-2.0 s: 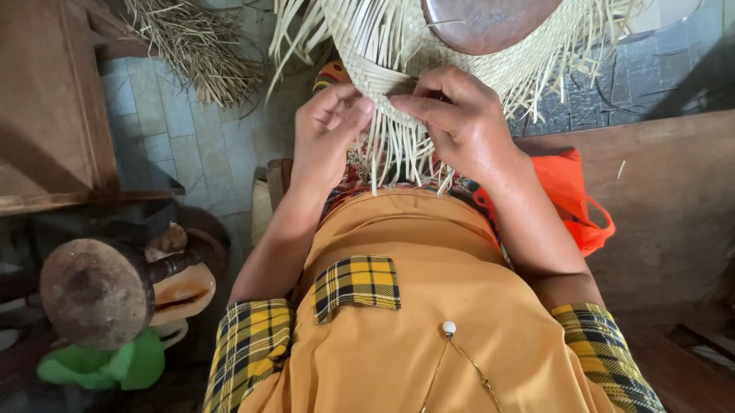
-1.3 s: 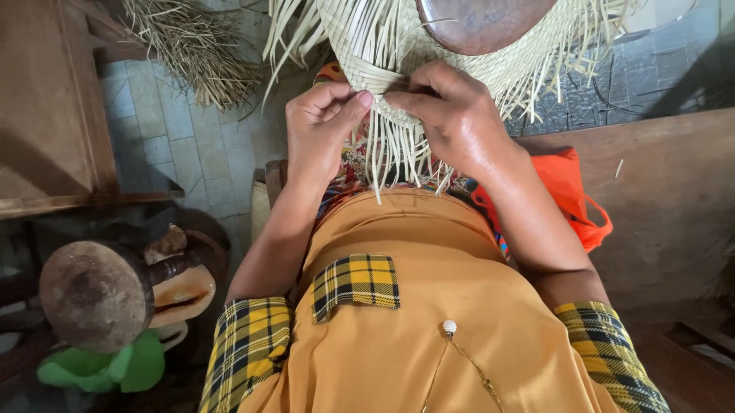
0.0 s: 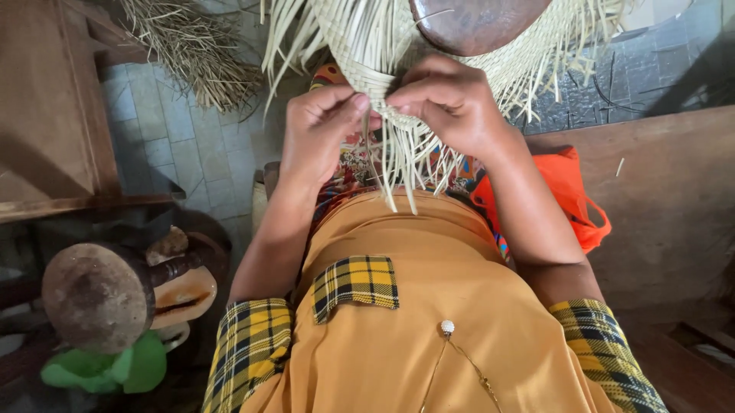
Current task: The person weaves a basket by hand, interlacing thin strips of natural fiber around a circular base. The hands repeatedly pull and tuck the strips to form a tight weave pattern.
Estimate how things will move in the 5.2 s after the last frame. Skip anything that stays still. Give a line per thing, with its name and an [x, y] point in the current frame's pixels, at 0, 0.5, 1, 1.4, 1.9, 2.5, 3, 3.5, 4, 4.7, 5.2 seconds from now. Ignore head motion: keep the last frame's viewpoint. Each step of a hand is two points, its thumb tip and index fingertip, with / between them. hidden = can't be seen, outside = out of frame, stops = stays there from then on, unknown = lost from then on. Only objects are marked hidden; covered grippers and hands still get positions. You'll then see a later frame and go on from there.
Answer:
left hand: [366, 106]/[370, 102] [368, 113]/[367, 113] [362, 120]/[370, 115] [369, 133]/[367, 126] [365, 118]/[365, 123] [367, 116]/[367, 115] [379, 115]/[354, 107] [366, 84]/[347, 120] [351, 76]/[351, 98] [372, 98]/[363, 121] [375, 103]/[355, 129]
right hand: [395, 103]/[388, 100] [395, 107]/[380, 103] [398, 107]/[387, 100] [399, 104]/[384, 102] [397, 109]/[386, 104] [403, 104]/[386, 106] [391, 113]/[396, 101] [391, 103]/[387, 97] [449, 104]/[437, 98] [409, 103]/[398, 102] [397, 102]/[390, 96]

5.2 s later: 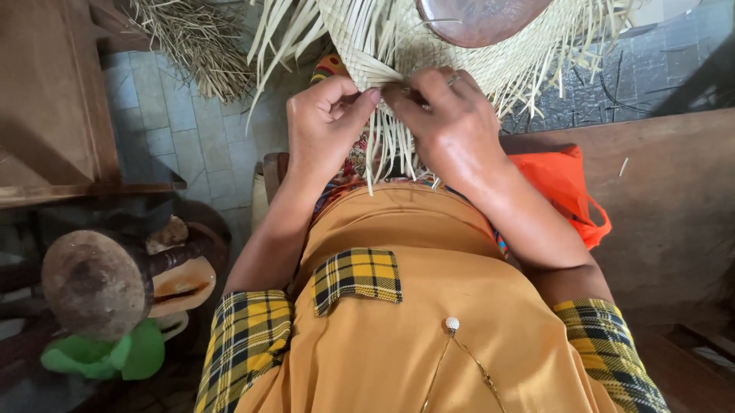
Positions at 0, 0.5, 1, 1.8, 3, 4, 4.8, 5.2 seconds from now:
left hand: [377, 94]/[356, 120] [373, 98]/[350, 123] [379, 100]/[377, 102] [367, 88]/[355, 120] [364, 150]/[366, 142] [371, 111]/[366, 106] [384, 102]/[364, 116] [386, 103]/[384, 96]
right hand: [399, 94]/[392, 86] [384, 99]/[391, 96] [400, 99]/[394, 93] [399, 93]/[386, 95] [395, 106]/[386, 98] [395, 106]/[386, 103] [392, 102]/[389, 99] [406, 91]/[383, 89]

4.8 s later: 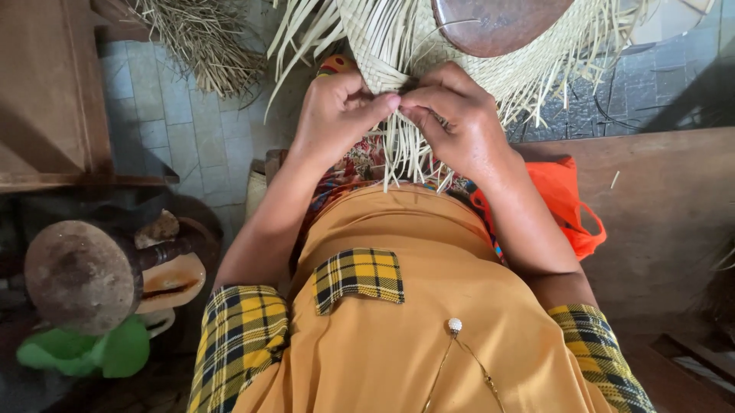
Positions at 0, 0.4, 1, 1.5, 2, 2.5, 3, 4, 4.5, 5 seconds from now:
left hand: [396, 103]/[375, 117] [399, 105]/[396, 97] [378, 84]/[380, 100] [389, 102]/[374, 106] [384, 94]/[372, 120] [387, 97]/[381, 122] [394, 106]/[397, 92] [383, 94]/[375, 121] [394, 106]/[385, 123] [374, 106]/[374, 98]
right hand: [404, 104]/[402, 100] [418, 94]/[397, 91] [467, 106]/[455, 93] [521, 88]/[520, 72] [419, 105]/[408, 100] [418, 109]/[406, 112] [419, 101]/[408, 99] [407, 102]/[409, 103] [419, 102]/[410, 105] [423, 100]/[412, 104]

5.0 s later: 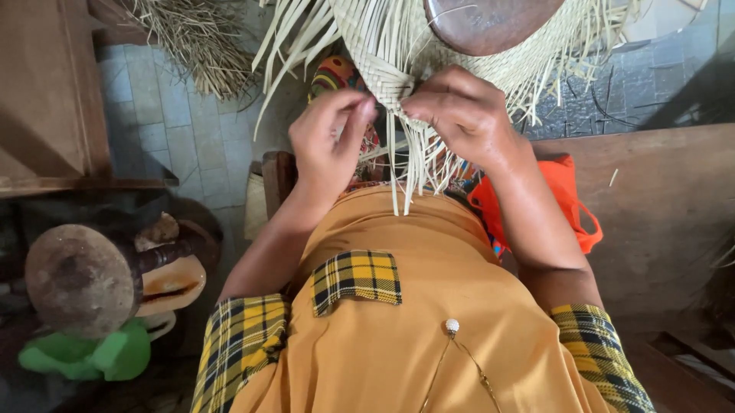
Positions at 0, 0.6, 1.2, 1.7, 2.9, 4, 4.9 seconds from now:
left hand: [368, 108]/[369, 100] [387, 149]/[391, 146] [384, 121]/[382, 121] [386, 121]/[384, 122] [369, 91]/[363, 89] [391, 101]/[376, 104] [390, 107]/[384, 103]

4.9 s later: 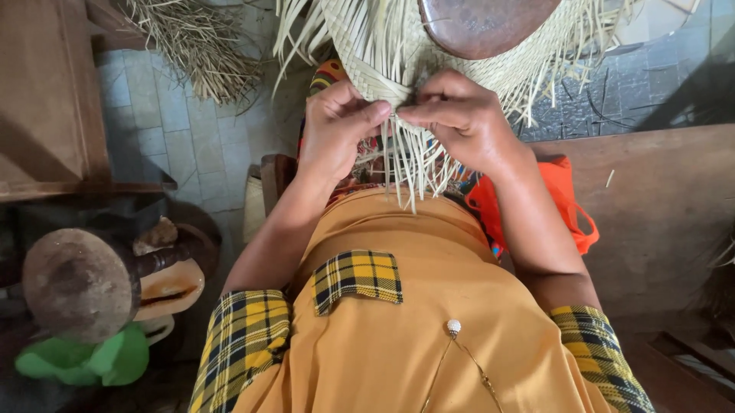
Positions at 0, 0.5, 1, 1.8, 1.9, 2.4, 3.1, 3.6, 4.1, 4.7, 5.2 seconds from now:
left hand: [387, 110]/[380, 106] [380, 99]/[366, 126] [373, 100]/[369, 113] [366, 108]/[360, 86] [370, 114]/[370, 105] [393, 134]/[387, 131] [383, 144]/[393, 139] [387, 130]/[382, 124] [387, 124]/[382, 123] [389, 124]/[380, 120] [393, 120]/[371, 114]
right hand: [421, 107]/[403, 113] [427, 109]/[391, 112] [402, 112]/[399, 123] [411, 111]/[401, 117] [408, 113]/[400, 117] [412, 116]/[402, 112] [410, 120]/[401, 113] [406, 121]/[398, 113] [415, 109]/[405, 114] [408, 114]/[400, 121] [409, 117]/[404, 124]

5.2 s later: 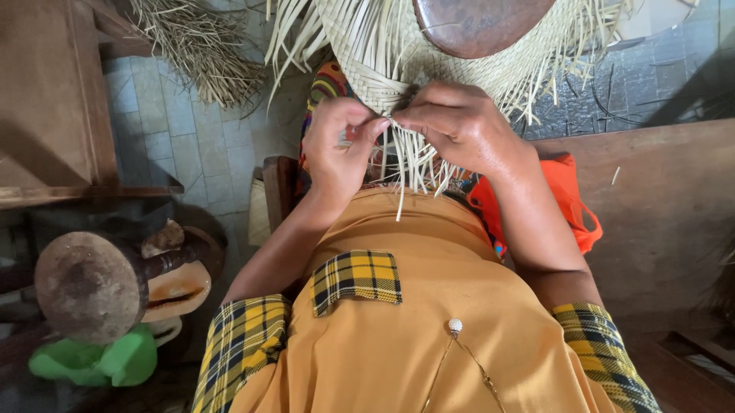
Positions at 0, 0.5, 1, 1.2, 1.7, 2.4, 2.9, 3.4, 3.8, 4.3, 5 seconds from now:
left hand: [389, 119]/[368, 114] [379, 119]/[362, 110] [395, 119]/[365, 141] [379, 108]/[379, 117] [379, 106]/[360, 129] [377, 108]/[376, 126] [388, 112]/[391, 96] [389, 112]/[388, 111] [376, 106]/[364, 136] [377, 108]/[374, 126] [386, 111]/[363, 139]
right hand: [405, 117]/[400, 124] [399, 115]/[394, 115] [413, 117]/[399, 109] [440, 115]/[421, 98] [488, 96]/[480, 85] [406, 109]/[403, 114] [408, 112]/[402, 108] [419, 106]/[405, 110] [408, 113]/[398, 114] [414, 108]/[400, 113] [410, 112]/[398, 120]

